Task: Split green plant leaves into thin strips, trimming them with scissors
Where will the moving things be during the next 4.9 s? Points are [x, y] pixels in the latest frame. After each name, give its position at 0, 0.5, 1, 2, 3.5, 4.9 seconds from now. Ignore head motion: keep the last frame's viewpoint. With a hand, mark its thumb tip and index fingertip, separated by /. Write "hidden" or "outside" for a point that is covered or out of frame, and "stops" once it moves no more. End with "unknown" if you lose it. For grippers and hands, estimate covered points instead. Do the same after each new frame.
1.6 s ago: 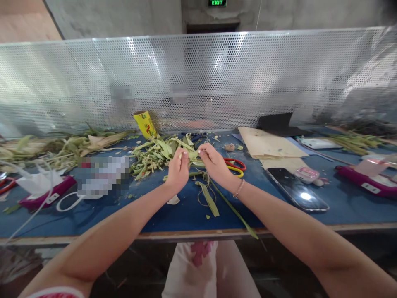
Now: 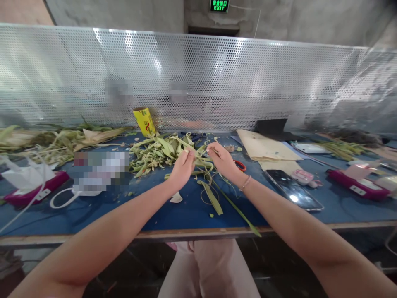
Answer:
left hand: [194, 150]/[192, 159] [196, 155]/[196, 160] [194, 150]/[193, 157] [197, 153]/[195, 163] [194, 157]/[198, 153] [200, 156]/[200, 161]
right hand: [208, 150]/[207, 153] [202, 154]/[202, 158] [207, 149]/[206, 152] [200, 153]/[204, 159] [211, 144]/[214, 147] [204, 154]/[208, 153]

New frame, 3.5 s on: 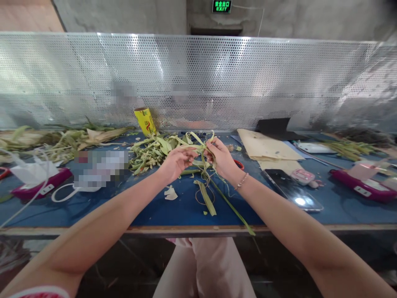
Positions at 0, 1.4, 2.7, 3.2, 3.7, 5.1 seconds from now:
pale green leaf strip, partly split: [201, 149] [196, 153] [194, 153] [197, 149] [192, 151] [194, 152]
left hand: [189, 155]/[193, 151] [196, 155]/[196, 159] [195, 158]/[190, 153] [194, 155]/[186, 156] [190, 152]/[187, 153] [191, 150]/[189, 157]
right hand: [206, 142]/[209, 146] [199, 152]/[204, 151] [200, 153]/[199, 154] [207, 144]/[208, 145] [200, 153]/[200, 154] [199, 153]/[202, 152]

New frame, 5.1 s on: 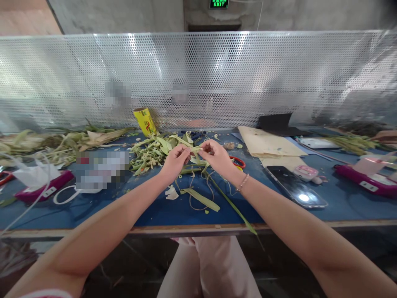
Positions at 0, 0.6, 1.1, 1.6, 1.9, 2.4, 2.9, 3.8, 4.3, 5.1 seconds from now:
left hand: [190, 149]/[189, 156] [187, 148]/[187, 155] [193, 155]/[190, 160] [196, 157]/[193, 158] [196, 157]/[193, 159] [197, 158]/[189, 163] [192, 155]/[188, 161] [198, 163]/[193, 164] [194, 152]/[192, 161] [190, 149]/[189, 159]
right hand: [199, 152]/[202, 151] [203, 163]/[196, 146] [198, 155]/[193, 156] [198, 153]/[196, 155] [199, 153]/[197, 155] [198, 154]/[198, 156] [204, 152]/[201, 145] [198, 156]/[195, 153] [199, 150]/[196, 150] [198, 157]/[197, 154]

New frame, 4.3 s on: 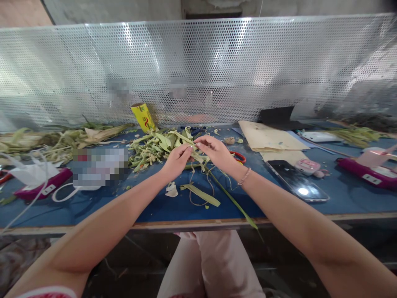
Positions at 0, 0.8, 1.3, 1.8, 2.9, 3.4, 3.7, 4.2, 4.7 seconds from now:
left hand: [193, 147]/[191, 157] [189, 144]/[189, 154] [197, 152]/[195, 159] [200, 153]/[201, 155] [192, 157]/[192, 152] [194, 152]/[192, 154] stops
right hand: [198, 146]/[195, 145] [198, 152]/[196, 149] [199, 146]/[200, 141] [193, 154]/[191, 153] [201, 153]/[197, 153] [202, 151]/[197, 152] stops

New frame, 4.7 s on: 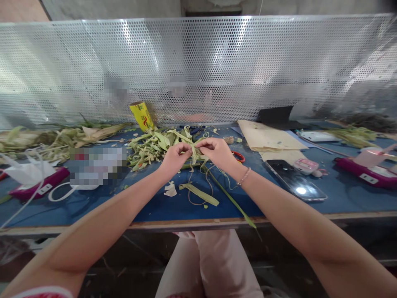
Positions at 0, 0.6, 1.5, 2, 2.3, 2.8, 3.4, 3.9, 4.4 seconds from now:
left hand: [193, 151]/[192, 153] [189, 149]/[189, 152] [189, 146]/[186, 148] [186, 145]/[186, 146] [182, 140]/[180, 143] [178, 138]/[176, 142] [184, 143]/[181, 144] [194, 147]/[192, 155] [186, 142]/[186, 150]
right hand: [200, 149]/[196, 149] [200, 144]/[200, 143] [195, 146]/[195, 147] [200, 142]/[200, 143] [205, 137]/[205, 138] [208, 132]/[211, 135] [198, 147]/[203, 157] [195, 154]/[196, 156] [194, 148]/[197, 153]

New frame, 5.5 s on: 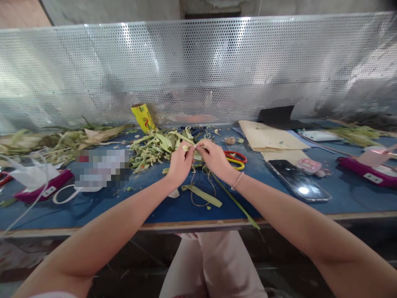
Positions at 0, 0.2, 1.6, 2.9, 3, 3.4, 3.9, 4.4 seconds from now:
left hand: [193, 148]/[193, 152] [191, 146]/[191, 151] [187, 142]/[185, 149] [187, 145]/[183, 157] [187, 144]/[182, 157] [192, 152]/[191, 158] [190, 145]/[190, 151] [191, 141]/[191, 149]
right hand: [198, 148]/[196, 152] [198, 145]/[197, 150] [202, 140]/[204, 145] [195, 153]/[199, 149] [192, 153]/[197, 156] [197, 152]/[199, 158] [196, 147]/[199, 154] [196, 143]/[200, 151]

